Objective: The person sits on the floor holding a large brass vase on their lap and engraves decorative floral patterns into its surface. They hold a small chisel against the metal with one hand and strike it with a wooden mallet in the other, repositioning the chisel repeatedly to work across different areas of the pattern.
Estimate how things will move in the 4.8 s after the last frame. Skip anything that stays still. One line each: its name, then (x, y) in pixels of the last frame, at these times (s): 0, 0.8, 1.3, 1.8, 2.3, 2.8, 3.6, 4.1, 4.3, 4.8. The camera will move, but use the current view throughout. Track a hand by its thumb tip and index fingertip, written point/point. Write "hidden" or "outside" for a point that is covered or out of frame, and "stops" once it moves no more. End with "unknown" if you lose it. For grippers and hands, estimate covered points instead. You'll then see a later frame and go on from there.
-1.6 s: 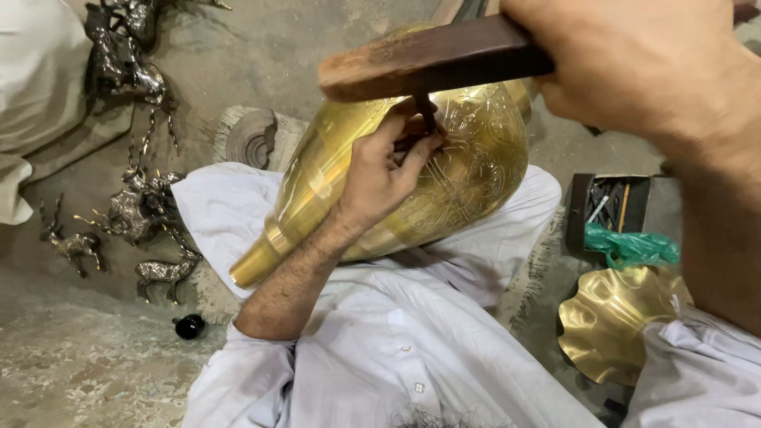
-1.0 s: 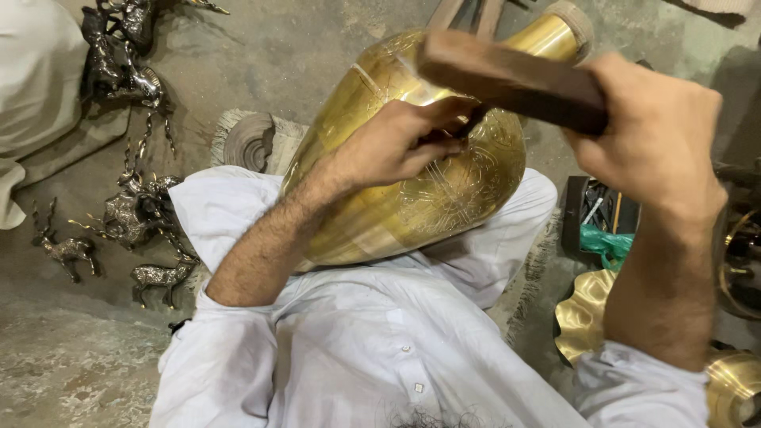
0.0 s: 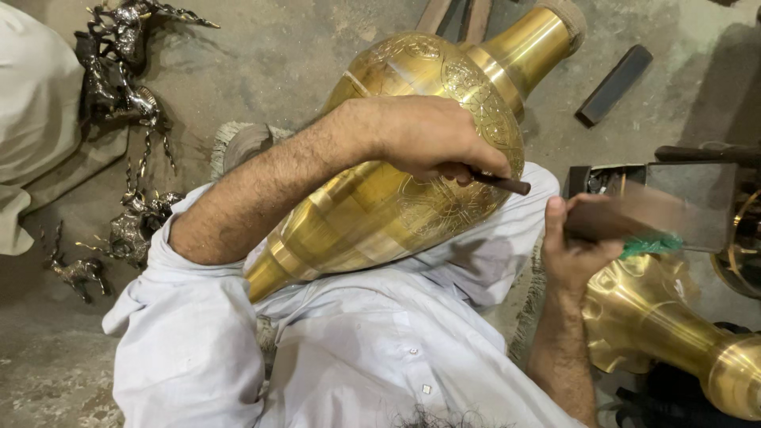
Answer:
small dark metal chisel: (497, 182) (478, 141) (450, 130) (429, 133) (413, 161) (416, 150) (445, 128) (454, 104) (462, 99) (505, 92)
flat wooden mallet: (624, 219) (653, 114) (609, 60) (477, 82) (448, 120) (491, 81) (450, 77) (467, 35) (467, 15) (529, 39)
left hand: (461, 186)/(501, 178) (456, 165)/(487, 129) (439, 160)/(443, 118) (422, 165)/(417, 126) (421, 176)/(415, 141) (434, 162)/(417, 149) (462, 140)/(450, 125) (464, 129)/(453, 113) (469, 128)/(457, 100) (503, 122)/(503, 85)
right hand: (562, 195)/(585, 188) (582, 143)/(609, 130) (560, 113)/(592, 67) (555, 111)/(554, 63) (532, 107)/(528, 73) (573, 81)/(578, 52) (559, 60)/(535, 39) (558, 43)/(548, 12) (566, 41)/(557, 6) (590, 60)/(594, 13)

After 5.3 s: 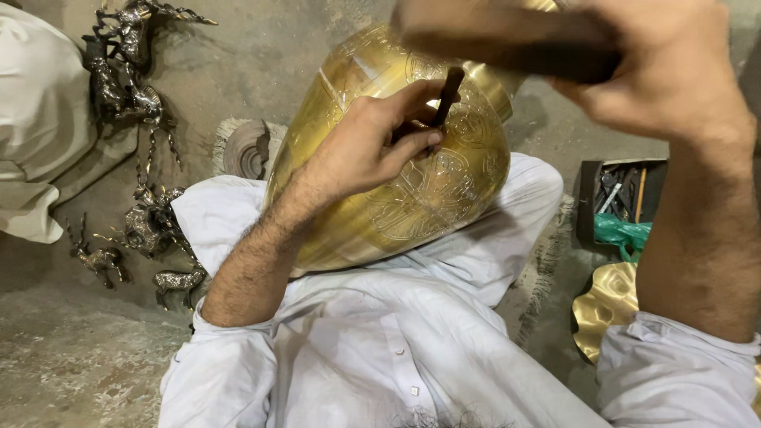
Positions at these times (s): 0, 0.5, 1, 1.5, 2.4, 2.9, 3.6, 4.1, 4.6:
small dark metal chisel: (446, 101) (466, 94) (498, 129) (503, 174) (512, 117) (464, 87) (405, 123) (410, 126) (450, 100)
flat wooden mallet: (517, 38) (533, 44) (673, 104) (662, 224) (687, 109) (668, 41) (407, 37) (402, 78) (556, 20)
left hand: (434, 136)/(443, 85) (451, 127)/(471, 84) (468, 156)/(509, 121) (463, 180)/(509, 177) (476, 145)/(514, 111) (450, 124)/(463, 73) (412, 144)/(400, 114) (419, 149)/(410, 131) (442, 135)/(447, 93)
right hand: (556, 78)/(559, 26) (554, 85)/(587, 47) (559, 139)/(586, 132) (555, 197)/(579, 195) (589, 155)/(615, 149) (607, 102)/(639, 66) (549, 62)/(536, 45) (506, 61)/(496, 27) (528, 61)/(548, 10)

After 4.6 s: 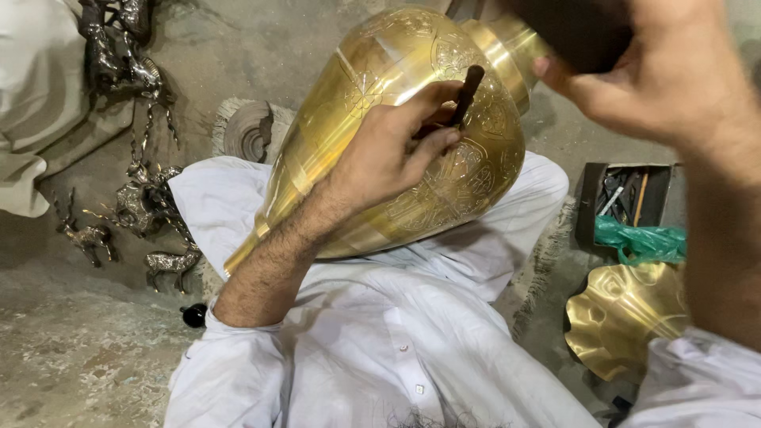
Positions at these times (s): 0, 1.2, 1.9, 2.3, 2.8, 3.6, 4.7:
small dark metal chisel: (465, 99) (463, 113) (466, 114) (427, 116) (424, 123) (407, 132) (426, 117)
flat wooden mallet: (577, 29) (519, 58) (575, 67) (518, 104) (616, 59) (459, 84) (536, 20)
left hand: (454, 133)/(461, 92) (449, 145)/(459, 103) (453, 149)/(473, 105) (424, 151)/(423, 101) (411, 155)/(415, 113) (409, 162)/(403, 130) (418, 146)/(421, 101)
right hand: (546, 66)/(570, 18) (558, 89)/(561, 26) (580, 125)/(618, 86) (544, 151)/(566, 122) (543, 86)/(570, 54) (531, 103)/(528, 61) (568, 78)/(559, 37)

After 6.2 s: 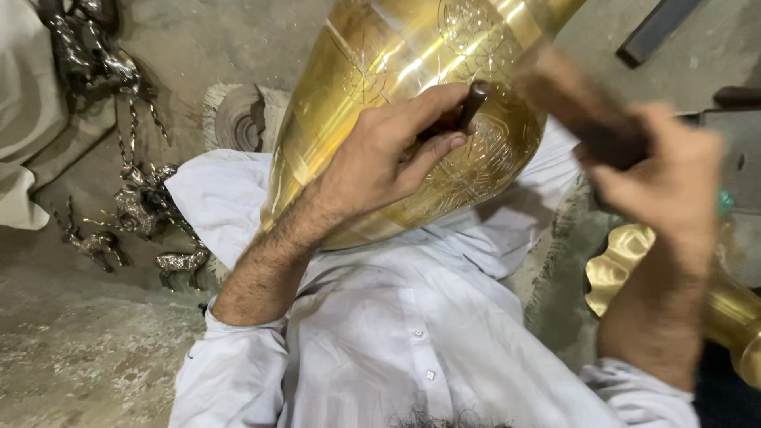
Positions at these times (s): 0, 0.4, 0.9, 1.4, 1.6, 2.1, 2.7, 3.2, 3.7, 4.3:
small dark metal chisel: (470, 108) (447, 86) (440, 65) (443, 80) (460, 70) (507, 88) (515, 112) (508, 123) (500, 170) (467, 203)
flat wooden mallet: (589, 112) (658, 63) (564, 109) (569, 40) (578, 28) (635, 108) (541, 157) (709, 159) (610, 236) (543, 300)
left hand: (457, 142)/(465, 88) (446, 120)/(450, 68) (440, 107)/(437, 49) (439, 106)/(436, 51) (449, 111)/(451, 50) (470, 123)/(513, 67) (473, 136)/(532, 97) (469, 142)/(515, 111) (457, 172)/(498, 165) (442, 180)/(469, 196)
right hand: (578, 151)/(609, 119) (584, 99)/(625, 59) (564, 145)/(595, 127) (624, 53)/(639, 23) (628, 60)/(655, 19) (606, 133)/(649, 108) (529, 194)/(566, 176) (573, 164)/(603, 159) (529, 197)/(568, 199) (502, 220)/(538, 226)

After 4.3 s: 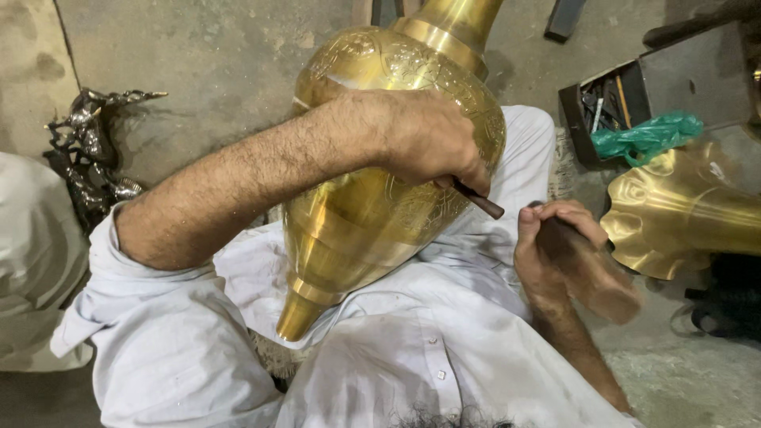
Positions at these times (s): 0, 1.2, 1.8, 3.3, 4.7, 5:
small dark metal chisel: (478, 199) (425, 94) (473, 101) (421, 90) (471, 122) (472, 124)
flat wooden mallet: (585, 264) (464, 33) (594, 45) (521, 72) (552, 105) (608, 100)
left hand: (449, 186)/(478, 193) (432, 125)/(417, 92) (458, 133)/(477, 87) (430, 124)/(416, 82) (448, 149)/(480, 111) (447, 153)/(476, 113)
right hand: (516, 204)/(552, 198) (534, 65)/(556, 39) (535, 102)/(565, 78) (544, 93)/(562, 59) (540, 139)/(575, 119) (575, 136)/(612, 115)

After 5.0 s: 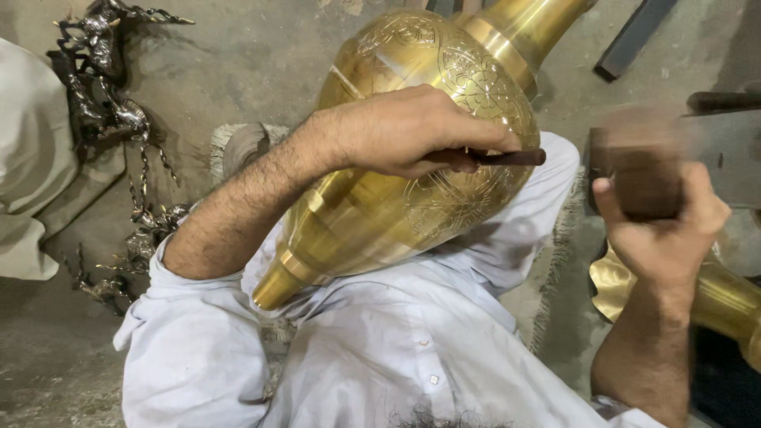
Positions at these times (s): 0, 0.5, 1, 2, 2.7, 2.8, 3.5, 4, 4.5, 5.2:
small dark metal chisel: (508, 158) (459, 132) (404, 152) (460, 118) (507, 164) (502, 119) (456, 106) (527, 116) (544, 155) (545, 146)
flat wooden mallet: (642, 164) (701, 76) (502, 88) (591, 70) (575, 164) (565, 148) (519, 39) (661, 87) (582, 183) (607, 181)
left hand: (473, 179)/(516, 148) (448, 163)/(460, 116) (422, 164)/(401, 137) (448, 155)/(454, 105) (454, 173)/(510, 153) (487, 145)/(522, 106) (466, 139)/(453, 108) (498, 148)/(522, 111) (506, 167)/(533, 150) (510, 160)/(550, 146)
right hand: (599, 189)/(642, 180) (633, 133)/(655, 137) (621, 80)/(597, 43) (640, 139)/(685, 97) (568, 192)/(603, 181) (555, 192)/(592, 167) (589, 68)/(588, 51) (599, 139)/(630, 112) (562, 191)/(591, 186) (576, 188)/(597, 185)

